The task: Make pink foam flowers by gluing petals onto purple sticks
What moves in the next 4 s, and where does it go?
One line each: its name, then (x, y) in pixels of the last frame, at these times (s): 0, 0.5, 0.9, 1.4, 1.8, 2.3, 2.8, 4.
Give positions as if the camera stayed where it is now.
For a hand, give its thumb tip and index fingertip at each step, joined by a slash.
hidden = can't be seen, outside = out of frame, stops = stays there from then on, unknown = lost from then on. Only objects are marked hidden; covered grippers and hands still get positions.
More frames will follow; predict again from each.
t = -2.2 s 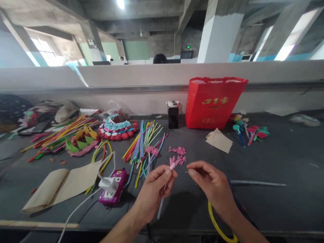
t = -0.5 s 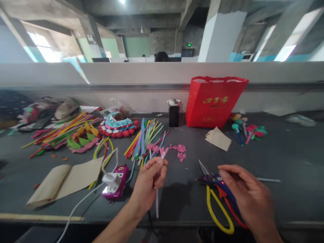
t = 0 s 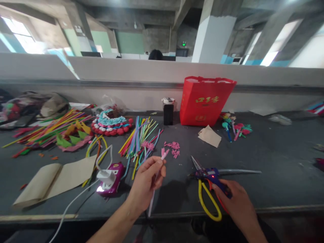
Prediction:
purple stick with pink foam flower: (157, 176) (156, 176) (154, 174) (156, 172) (157, 173) (157, 173) (157, 173) (150, 167)
blue hot glue gun: (213, 177) (229, 170) (200, 154) (199, 162) (200, 163) (200, 164) (200, 164) (199, 180)
left hand: (163, 160)/(164, 164) (162, 160)/(163, 164) (159, 157)/(161, 162) (163, 158)/(162, 165) (163, 160)/(163, 166) (163, 159)/(163, 166) (163, 159)/(164, 165) (155, 153)/(157, 159)
right hand: (213, 186)/(217, 183) (227, 176)/(223, 176) (196, 164)/(195, 158) (196, 170)/(195, 164) (196, 173)/(197, 164) (197, 174)/(197, 163) (197, 174)/(198, 163) (193, 156)/(192, 157)

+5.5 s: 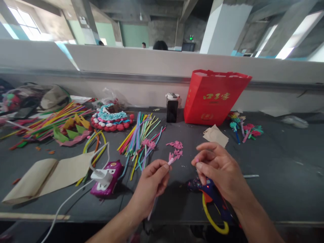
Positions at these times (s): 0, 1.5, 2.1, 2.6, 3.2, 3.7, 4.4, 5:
purple stick with pink foam flower: (161, 180) (154, 175) (153, 177) (156, 182) (164, 184) (165, 184) stops
pink foam petal: hidden hidden hidden (188, 155) (179, 166) (180, 167) stops
left hand: (170, 165)/(170, 171) (163, 159)/(163, 163) (162, 159)/(162, 163) (166, 163)/(165, 169) (173, 168)/(172, 173) (176, 169)/(173, 175) (176, 171)/(176, 176) (177, 172)/(176, 177)
right hand: (198, 164)/(199, 153) (171, 151)/(173, 149) (163, 145)/(163, 141) (192, 155)/(187, 153) (186, 165)/(180, 167) (187, 167)/(184, 168) stops

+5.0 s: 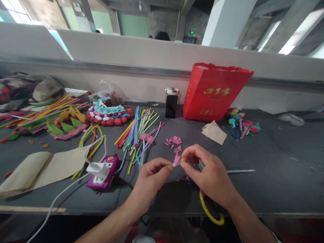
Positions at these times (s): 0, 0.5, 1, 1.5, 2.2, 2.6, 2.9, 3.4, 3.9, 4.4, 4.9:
purple stick with pink foam flower: (164, 180) (160, 177) (159, 177) (155, 172) (155, 173) (157, 172) (161, 177) (160, 179) stops
pink foam petal: hidden hidden hidden hidden (179, 142) (187, 143) (190, 155) (178, 160) stops
left hand: (175, 166)/(174, 170) (170, 161)/(168, 167) (168, 160)/(168, 166) (161, 154)/(162, 159) (164, 155)/(165, 161) (165, 155)/(166, 161) (169, 159)/(170, 166) (169, 162)/(171, 168) (171, 164)/(171, 170) stops
right hand: (185, 162)/(184, 162) (190, 156)/(189, 152) (191, 151)/(190, 151) (176, 139)/(178, 138) (181, 143)/(175, 142) (191, 143)/(188, 143) (193, 152)/(192, 153) (183, 160)/(183, 162) stops

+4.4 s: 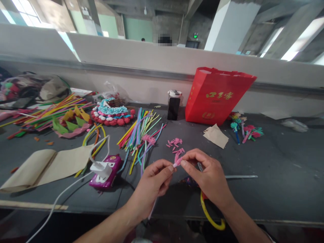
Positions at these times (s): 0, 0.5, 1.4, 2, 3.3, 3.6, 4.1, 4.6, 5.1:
purple stick with pink foam flower: (164, 181) (164, 181) (164, 181) (163, 181) (164, 183) (164, 183) (161, 182) (154, 178) (150, 181)
left hand: (175, 167)/(173, 173) (175, 167)/(174, 173) (174, 167)/(173, 173) (172, 165)/(173, 172) (174, 168)/(174, 175) (173, 168)/(174, 175) (170, 164)/(172, 170) (163, 159)/(165, 165) (158, 158)/(162, 164)
right hand: (184, 162)/(183, 165) (184, 161)/(183, 164) (183, 161)/(181, 164) (183, 162)/(181, 160) (181, 161)/(180, 164) (192, 155)/(190, 153) (189, 154)/(187, 153) (183, 151)/(183, 151) (182, 146)/(184, 148)

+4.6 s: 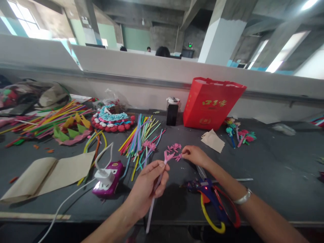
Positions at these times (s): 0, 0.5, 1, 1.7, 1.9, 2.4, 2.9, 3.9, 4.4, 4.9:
purple stick with pink foam flower: (158, 184) (155, 186) (161, 185) (163, 187) (163, 187) (163, 188) (165, 189) (166, 191) stops
pink foam petal: hidden (182, 150) (186, 163) (185, 162) (186, 161) (184, 166) (181, 166) (178, 169) (176, 170) (180, 170)
left hand: (166, 165)/(167, 170) (162, 164)/(165, 170) (169, 164)/(171, 171) (170, 167)/(173, 174) (170, 167)/(173, 173) (170, 167)/(173, 174) (174, 170)/(175, 178) (175, 173)/(175, 181) (174, 175)/(174, 182) (173, 175)/(173, 181)
right hand: (183, 156)/(183, 156) (182, 151)/(184, 153) (189, 160)/(186, 159) (190, 156)/(188, 159) (188, 160)/(186, 158) (187, 165)/(185, 165) (188, 167)/(184, 168) (184, 169)/(181, 171) (182, 171)/(179, 173) (189, 168)/(187, 162)

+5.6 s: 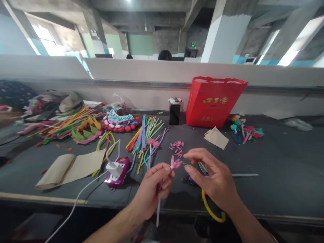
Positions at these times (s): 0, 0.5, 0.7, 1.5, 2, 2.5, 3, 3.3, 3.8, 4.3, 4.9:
purple stick with pink foam flower: (165, 186) (174, 225) (178, 235) outside outside outside outside (169, 233) (166, 180) (178, 177) (179, 181)
left hand: (172, 167)/(172, 175) (179, 194)/(182, 206) (183, 201)/(186, 213) (194, 235)/outside (193, 238)/outside outside outside (177, 212)/(176, 212) (173, 170)/(170, 171) (182, 164)/(183, 169) (184, 170)/(183, 176)
right hand: (189, 166)/(186, 160) (195, 197)/(189, 191) (198, 202)/(194, 201) (214, 230)/(211, 236) (210, 232)/(209, 240) (224, 236)/(214, 226) outside/(217, 241) (202, 220)/(199, 208) (184, 168)/(180, 163) (196, 168)/(195, 161) (192, 171)/(190, 171)

